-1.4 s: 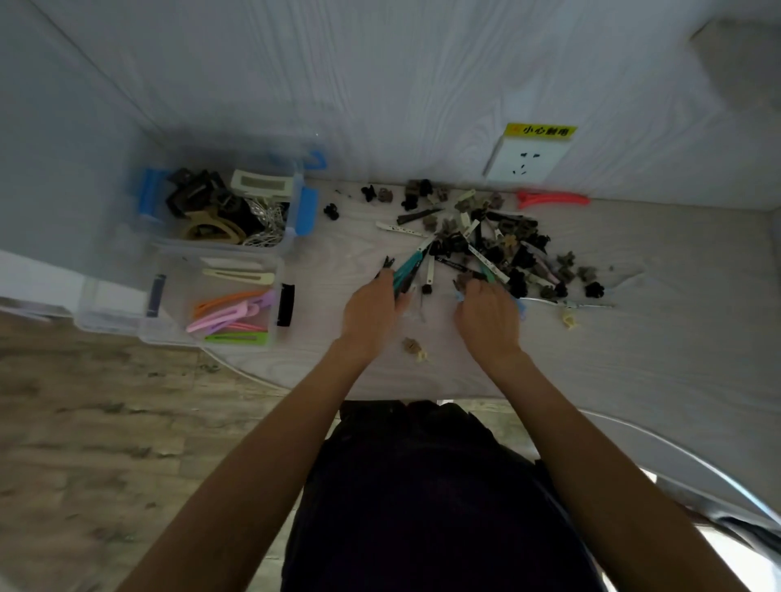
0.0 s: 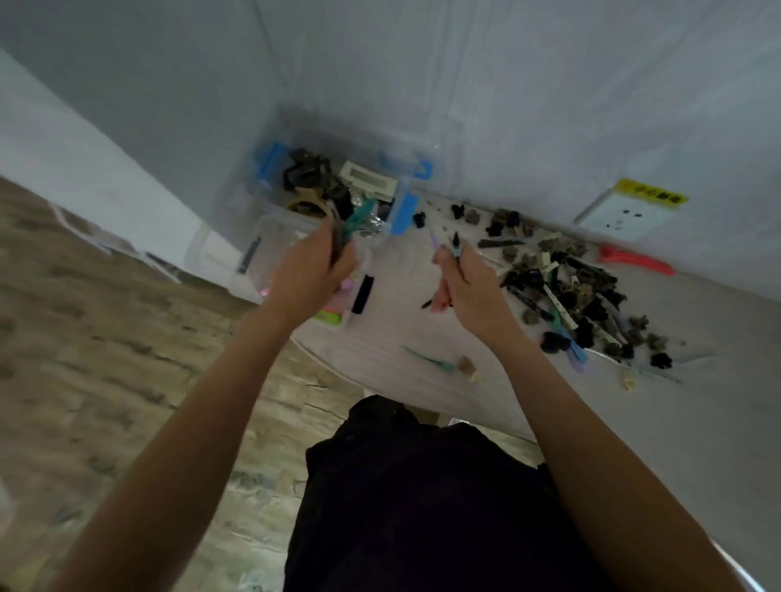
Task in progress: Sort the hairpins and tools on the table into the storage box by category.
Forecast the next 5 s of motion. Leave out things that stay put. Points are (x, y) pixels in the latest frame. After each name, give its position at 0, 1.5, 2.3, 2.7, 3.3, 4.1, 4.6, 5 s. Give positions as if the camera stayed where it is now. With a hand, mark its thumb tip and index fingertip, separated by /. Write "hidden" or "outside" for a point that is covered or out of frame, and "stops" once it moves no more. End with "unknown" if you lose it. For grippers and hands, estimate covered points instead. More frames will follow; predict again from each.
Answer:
teal long hair clips: (355, 222) (296, 280) stops
bunch of pink and lilac clips: (442, 271) (293, 262) (293, 262) (293, 262) (293, 262) (293, 262) hidden hidden
black long hair clip: hidden (430, 287) (480, 279) (450, 289) (470, 265) (453, 270) (305, 268) (289, 283)
white flat hair clip: (463, 248) (463, 248) (463, 248) (463, 248) (460, 254) (456, 264) hidden hidden
left hand: (352, 241)/(341, 242) (413, 295)/(423, 279) (476, 286)/(473, 282) (449, 283)/(451, 277) (471, 257)/(475, 252) (445, 270)/(453, 257) (295, 279)/(309, 264) (247, 261)/(252, 264)
right hand: (442, 249)/(437, 265) (414, 373)/(423, 351) (514, 290)/(525, 284) (563, 284)/(567, 290) (539, 297)/(560, 283) (561, 288)/(571, 296) (377, 234)/(382, 250) (292, 257)/(292, 241)

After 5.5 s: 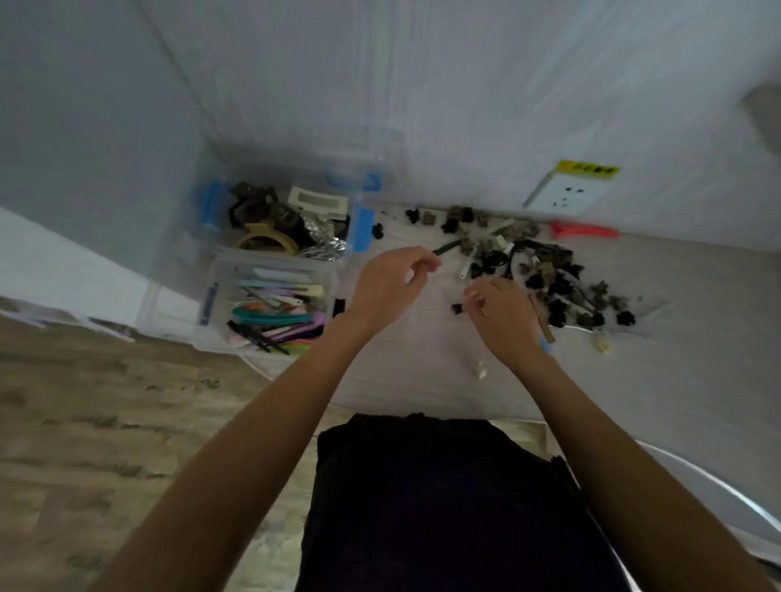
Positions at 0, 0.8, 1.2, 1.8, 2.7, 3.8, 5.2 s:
dark flat hair clip: (447, 247) (428, 272) (424, 273) (425, 274) (426, 276) hidden hidden
cream flat hair clip: hidden (537, 253) (540, 243) (545, 227) (513, 270) hidden hidden
left hand: (421, 266)/(436, 263) (429, 275)/(427, 267) (426, 271)/(421, 262) (478, 262)/(467, 259) (440, 270)/(443, 258) (254, 296)/(262, 290) (431, 263)/(427, 262)
right hand: (476, 297)/(471, 296) (545, 265)/(543, 263) (555, 248)/(556, 243) (547, 241)/(548, 244) (512, 278)/(522, 285) (281, 301)/(280, 283) (509, 256)/(516, 252)

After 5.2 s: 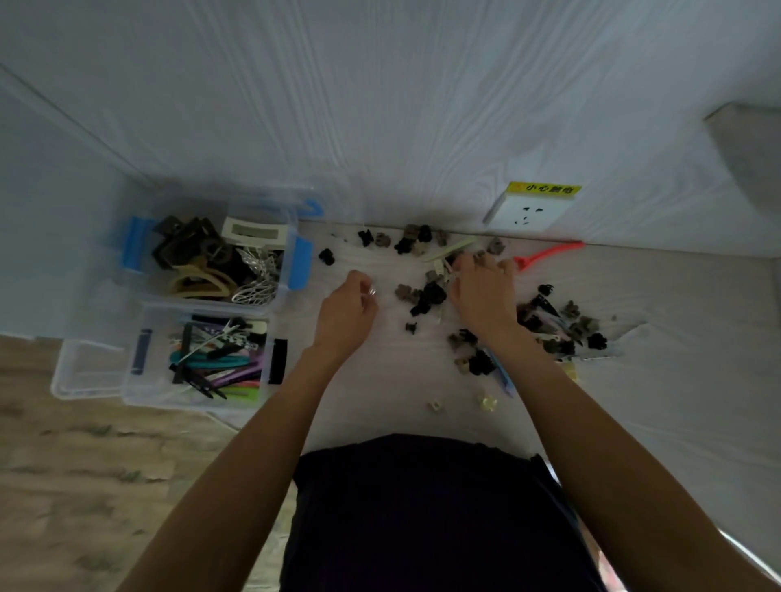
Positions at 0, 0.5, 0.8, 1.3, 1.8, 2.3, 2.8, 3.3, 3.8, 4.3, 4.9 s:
red long hair clip: (548, 253) (548, 253) (548, 253) (506, 276) (463, 289) (401, 245) (408, 276) (419, 284) (243, 307) (227, 349) (196, 339)
left hand: (373, 291)/(370, 290) (438, 248)/(441, 236) (438, 259)/(440, 247) (346, 249)/(355, 240) (351, 254)/(357, 246) (368, 286)/(376, 274) (360, 293)/(358, 285) (375, 299)/(373, 298) (206, 375)/(220, 356) (146, 367)/(158, 355) (474, 399)/(496, 387)
right hand: (457, 278)/(466, 272) (455, 299)/(456, 283) (513, 269)/(506, 265) (521, 277)/(518, 266) (469, 295)/(472, 283) (401, 252)/(405, 240) (399, 281)/(410, 271) (389, 288)/(396, 287) (212, 334)/(201, 319) (219, 371)/(208, 357) (544, 388)/(538, 366)

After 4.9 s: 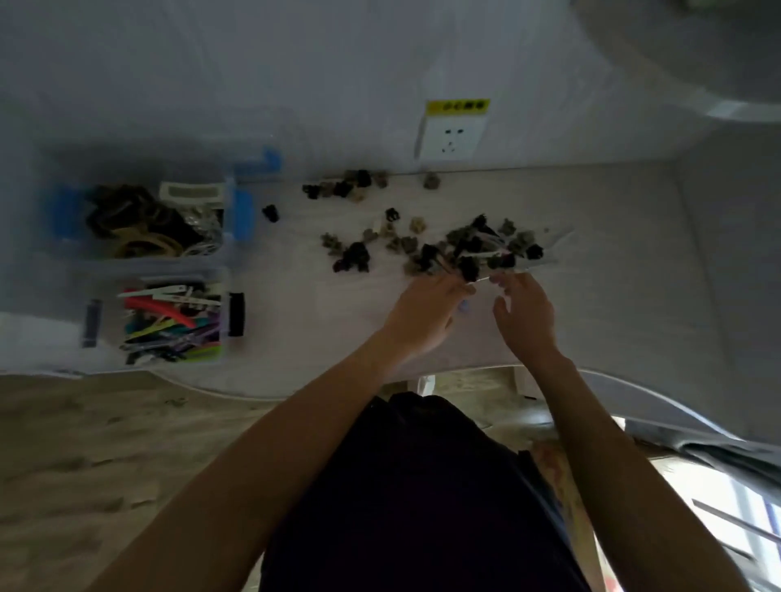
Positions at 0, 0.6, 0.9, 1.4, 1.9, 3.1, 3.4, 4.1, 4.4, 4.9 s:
light blue long hair clip: (459, 281) (459, 281) (459, 281) (462, 280) (490, 252) (493, 246) (494, 245) (491, 249) (482, 231) (495, 269)
bunch of silver and white clips: hidden hidden hidden hidden (537, 242) (508, 251) (518, 239) (525, 250) (521, 251) (541, 227)
left hand: (441, 318)/(460, 304) (441, 293)/(433, 293) (445, 277)/(439, 281) (435, 281)/(439, 280) (462, 248)/(460, 248) (480, 249)/(468, 247) (479, 249)/(467, 252) (496, 256)/(472, 258) (469, 233)/(459, 246) (476, 259)/(469, 259)
right hand: (503, 298)/(495, 280) (572, 284)/(555, 263) (546, 270)/(540, 266) (512, 297)/(514, 293) (554, 248)/(552, 248) (508, 257)/(511, 245) (514, 244)/(522, 240) (525, 259)/(540, 260) (521, 256)/(531, 255) (539, 237)/(547, 224)

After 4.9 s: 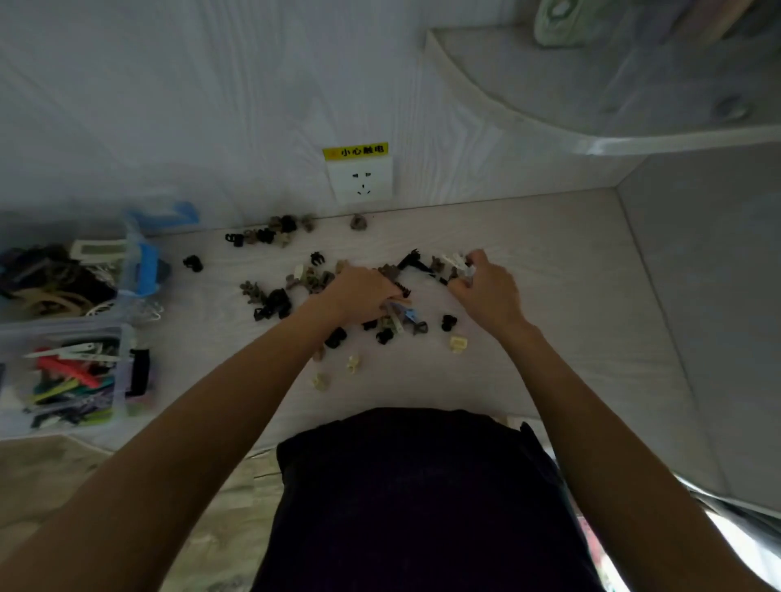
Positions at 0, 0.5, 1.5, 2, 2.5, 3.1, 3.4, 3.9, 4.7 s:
light blue long hair clip: (408, 312) (378, 237) (402, 259) (302, 263) (67, 359) hidden hidden hidden hidden
bunch of silver and white clips: (456, 265) (427, 271) (433, 277) (408, 276) (88, 319) (59, 369) hidden hidden hidden
pile of mini claw clips: (315, 287) (315, 287) (315, 287) (315, 287) (315, 287) (315, 287) (315, 287) (315, 287) (277, 288)
left hand: (391, 301)/(388, 302) (374, 239)/(364, 254) (402, 271)/(382, 273) (298, 276)/(298, 302) (59, 386)/(51, 377) outside (4, 428)/outside (167, 377)/(164, 334) (351, 376)/(284, 300)
right hand: (453, 276)/(464, 262) (439, 272)/(440, 272) (438, 290)/(449, 289) (396, 286)/(413, 301) (90, 337)/(114, 338) (59, 382)/(60, 350) (49, 407)/(62, 399) (237, 377)/(244, 358) (331, 296)/(346, 270)

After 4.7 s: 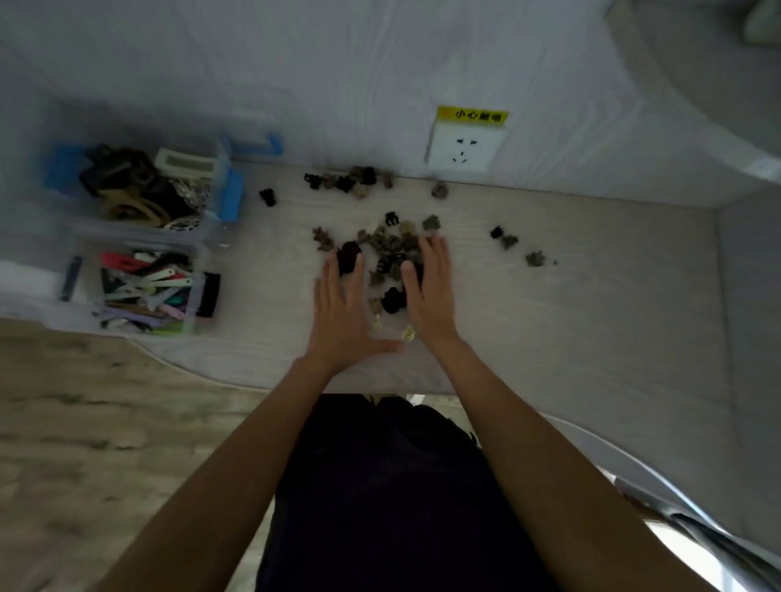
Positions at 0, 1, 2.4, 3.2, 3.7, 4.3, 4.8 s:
handful of mini claw clips: (393, 300) (403, 302) (400, 302) (393, 295) (247, 194) (160, 200) (179, 195)
pile of mini claw clips: (388, 248) (389, 258) (406, 238) stops
left hand: (411, 343)/(357, 254) (324, 209)/(304, 174) (391, 335)/(369, 258) (384, 314)/(383, 280) (219, 220)/(201, 179) (91, 198)/(98, 188) (123, 210)/(115, 180)
right hand: (405, 261)/(421, 237) (384, 197)/(385, 179) (399, 329)/(420, 269) (388, 311)/(393, 272) (223, 220)/(217, 171) (136, 227)/(137, 180) (166, 181)/(127, 157)

